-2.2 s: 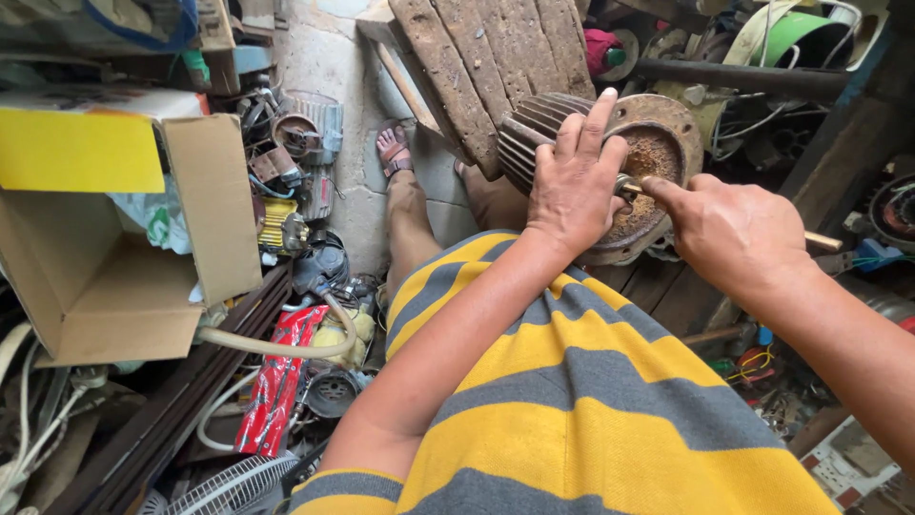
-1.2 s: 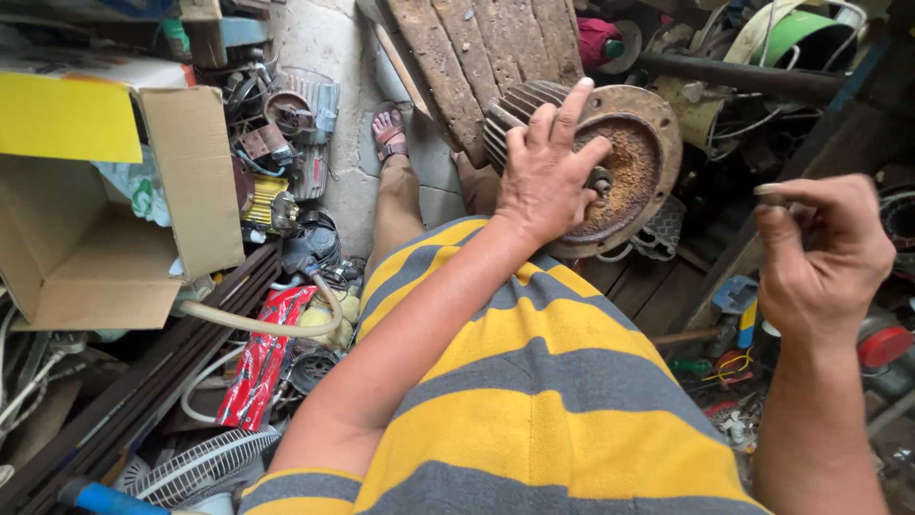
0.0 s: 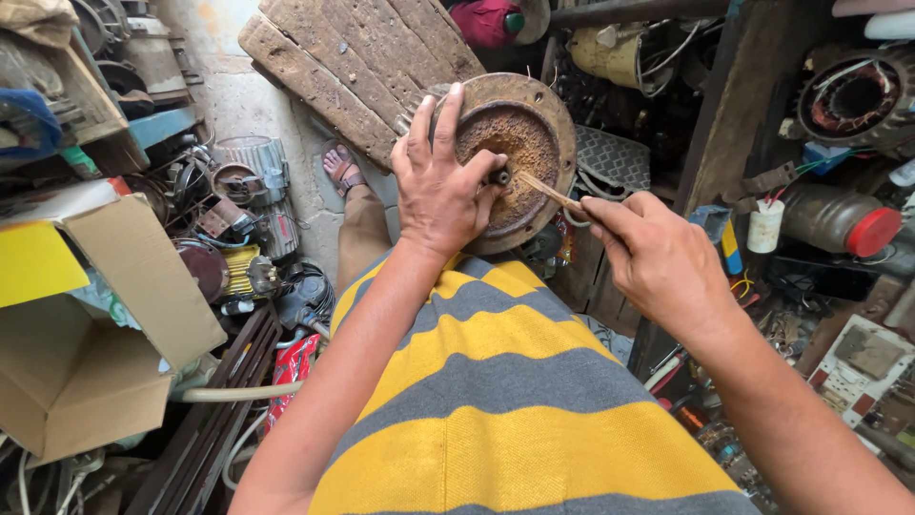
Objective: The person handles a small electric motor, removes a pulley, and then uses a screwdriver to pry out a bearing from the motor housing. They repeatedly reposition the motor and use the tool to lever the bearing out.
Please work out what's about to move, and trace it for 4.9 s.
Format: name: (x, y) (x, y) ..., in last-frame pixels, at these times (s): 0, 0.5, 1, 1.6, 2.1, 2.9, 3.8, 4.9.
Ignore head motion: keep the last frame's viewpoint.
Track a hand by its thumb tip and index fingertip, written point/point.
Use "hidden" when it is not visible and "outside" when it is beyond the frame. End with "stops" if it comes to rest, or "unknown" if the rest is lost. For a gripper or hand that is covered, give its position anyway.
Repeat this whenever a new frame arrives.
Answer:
rusty finned electric motor: (497, 157) (494, 158) (495, 155) (487, 143) (493, 140) (503, 138) stops
rusty flat screwdriver-like tool: (575, 207) (562, 201) (567, 192) (552, 173) (545, 166) (565, 152) stops
left hand: (495, 190)/(496, 164) (495, 193)/(496, 168) (499, 197)/(499, 169) (483, 183)/(481, 142) (499, 175)/(488, 148) (514, 164)/(510, 129) (511, 154)/(512, 133) (509, 170)/(502, 135)
right hand: (592, 231)/(584, 204) (583, 228)/(568, 201) (596, 219)/(573, 189) (578, 189)/(562, 169) (572, 185)/(555, 164) (596, 163)/(573, 146) (595, 175)/(566, 152) (591, 177)/(570, 155)

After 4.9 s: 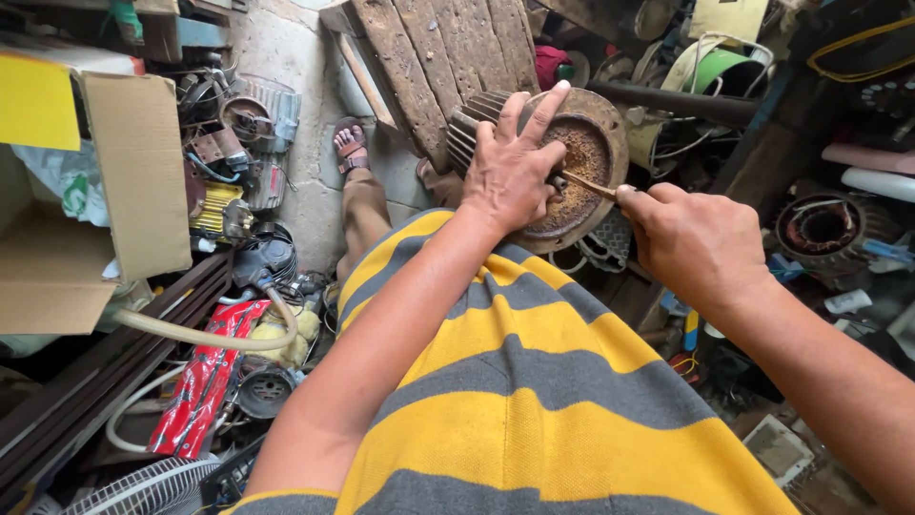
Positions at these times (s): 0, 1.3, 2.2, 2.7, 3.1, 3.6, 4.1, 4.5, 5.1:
rusty finned electric motor: (550, 162) (543, 174) (545, 169) (540, 174) (548, 170) (548, 163) (554, 162) (546, 162) (526, 164)
rusty flat screwdriver-like tool: (615, 195) (602, 210) (602, 215) (592, 223) (604, 219) (607, 202) (612, 192) (607, 188) (587, 150)
left hand: (545, 194)/(552, 161) (526, 203)/(538, 176) (525, 194)/(542, 168) (521, 198)/(535, 176) (533, 199)/(547, 171) (546, 192)/(554, 159) (554, 175)/(557, 166) (540, 184)/(562, 157) (496, 180)/(513, 151)
right hand: (634, 218)/(620, 194) (620, 234)/(609, 212) (608, 230)/(604, 218) (602, 244)/(594, 226) (615, 237)/(608, 217) (618, 221)/(613, 205) (625, 206)/(612, 193) (613, 202)/(609, 191) (564, 197)/(605, 170)

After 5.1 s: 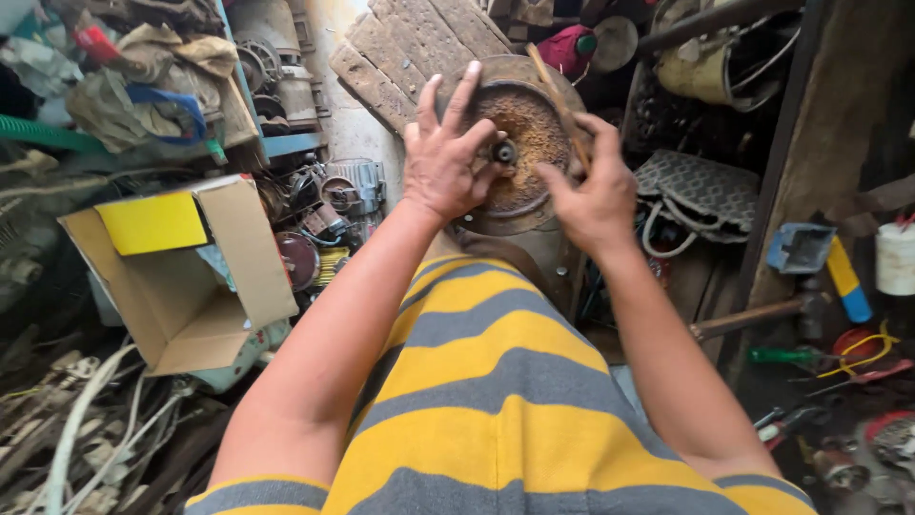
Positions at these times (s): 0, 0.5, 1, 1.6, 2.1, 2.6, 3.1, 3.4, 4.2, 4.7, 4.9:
rusty finned electric motor: (508, 146) (481, 160) (508, 140) (482, 152) (488, 150) (498, 159) (503, 155) (497, 160) (498, 155) stops
rusty flat screwdriver-like tool: (560, 107) (845, 301) hidden hidden hidden hidden hidden hidden hidden hidden hidden
left hand: (494, 172)/(495, 138) (476, 174)/(474, 144) (489, 157)/(489, 122) (476, 173)/(472, 141) (482, 137)/(438, 90) (493, 139)/(416, 78) (502, 132)/(413, 97) (496, 139)/(415, 105) (490, 132)/(416, 92) (499, 178)/(475, 141) (499, 172)/(485, 144)
right hand: (555, 166)/(591, 120) (755, 320)/(781, 316) unknown

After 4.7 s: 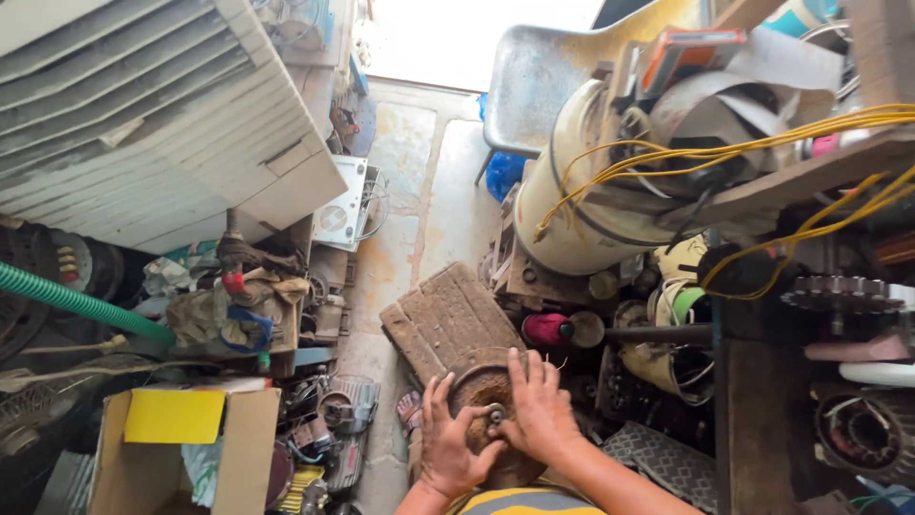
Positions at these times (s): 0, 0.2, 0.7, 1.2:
rusty finned electric motor: (493, 419) (497, 421) (494, 419) (473, 423)
left hand: (499, 444)/(484, 410) (499, 438)/(491, 413) (496, 430)/(487, 411) (482, 431)/(453, 416)
right hand: (501, 430)/(518, 350) (502, 427)/(521, 348) (513, 435)/(517, 352) (558, 479)/(588, 436)

